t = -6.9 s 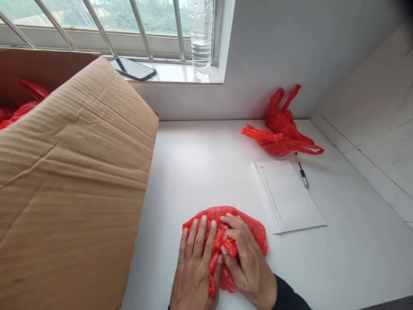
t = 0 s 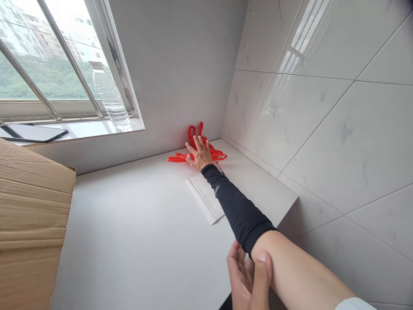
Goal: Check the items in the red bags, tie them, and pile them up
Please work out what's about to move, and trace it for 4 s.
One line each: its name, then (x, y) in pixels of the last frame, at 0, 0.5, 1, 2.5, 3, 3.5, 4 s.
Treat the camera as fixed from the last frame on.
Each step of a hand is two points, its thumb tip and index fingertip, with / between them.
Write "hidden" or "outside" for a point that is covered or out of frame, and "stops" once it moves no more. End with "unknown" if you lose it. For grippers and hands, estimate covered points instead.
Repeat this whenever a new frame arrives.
red plastic bag: (194, 158) (195, 158) (193, 158) (155, 215) (155, 249) (148, 261) (155, 253)
left hand: (251, 246)/(239, 236) (254, 245)/(260, 252) (229, 220)/(232, 233) (149, 228)/(145, 213) (136, 271)/(143, 265) (123, 278)/(136, 272) (144, 258)/(145, 255)
right hand: (189, 156)/(186, 143) (193, 158)/(190, 145) (193, 161)/(189, 149) (163, 217)/(147, 214) (182, 227)/(180, 221) (177, 233)/(180, 230) (174, 236)/(176, 241)

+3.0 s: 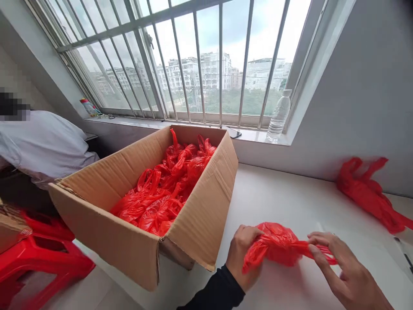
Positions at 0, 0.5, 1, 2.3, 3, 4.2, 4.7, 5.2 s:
red plastic bag: (277, 244) (274, 248) (285, 250) (281, 230) (296, 239) (280, 221) (289, 230) (293, 235)
left hand: (263, 245)/(269, 247) (260, 241)/(265, 246) (279, 246)/(277, 243) (255, 204)/(256, 206) (296, 249)/(302, 253) (272, 233)/(279, 222) (282, 248)/(294, 248) (280, 245)/(288, 236)
right hand: (311, 254)/(308, 244) (311, 257)/(311, 256) (309, 257)/(307, 262) (324, 240)/(302, 234) (340, 231)/(336, 246) (303, 246)/(304, 227) (342, 246)/(337, 244) (353, 253)/(354, 252)

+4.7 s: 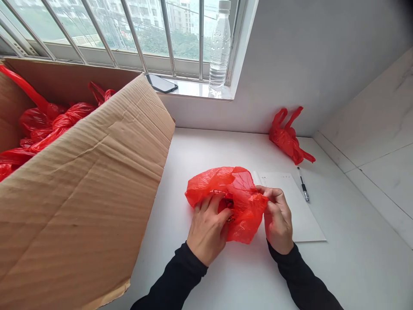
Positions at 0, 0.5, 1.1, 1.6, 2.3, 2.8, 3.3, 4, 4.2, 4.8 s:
red plastic bag: (227, 200) (231, 204) (228, 204) (233, 203) (234, 203) (233, 203) (231, 203) (227, 205) (228, 207) (231, 225)
left hand: (222, 220)/(232, 215) (221, 217)/(228, 204) (218, 217)/(225, 207) (226, 225)/(237, 230) (221, 222)/(237, 212) (224, 228)/(240, 211) (223, 226)/(237, 203) (220, 211)/(226, 198) (217, 208)/(222, 207) (208, 214)/(222, 206)
right hand: (267, 201)/(264, 201) (274, 205)/(275, 204) (274, 204)/(275, 204) (277, 203)/(278, 202) (279, 203)/(280, 202) (279, 206)/(283, 205) (279, 206)/(282, 204) (282, 195)/(281, 193) (283, 194)/(282, 192) (262, 212)/(263, 198)

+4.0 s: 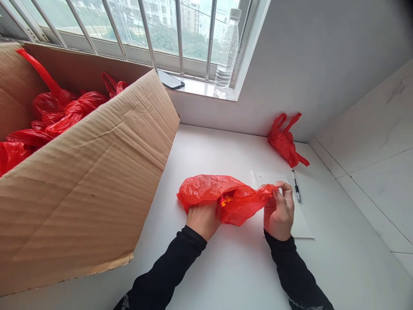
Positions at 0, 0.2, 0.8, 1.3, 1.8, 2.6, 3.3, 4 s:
red plastic bag: (223, 197) (225, 199) (227, 212) (240, 215) (253, 215) (256, 211) (239, 223) (234, 226)
left hand: (216, 202)/(223, 191) (214, 198)/(219, 199) (206, 200)/(220, 193) (204, 206)/(219, 205) (216, 182)/(222, 222) (238, 168)/(254, 191) (247, 194)/(243, 212) (255, 198)/(254, 212)
right hand: (276, 190)/(275, 188) (276, 188)/(276, 188) (256, 203)/(258, 191) (307, 205)/(291, 204) (360, 224)/(306, 206) (319, 202)/(303, 202) (278, 200)/(261, 200) (252, 208)/(248, 206)

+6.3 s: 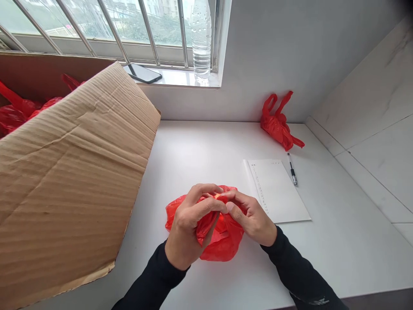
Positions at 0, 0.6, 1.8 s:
red plastic bag: (213, 226) (212, 220) (216, 215)
left hand: (214, 211)/(229, 215) (200, 243)/(214, 221) (196, 256)/(199, 280)
right hand: (228, 204)/(219, 206) (237, 187)/(237, 195) (258, 174)/(258, 194)

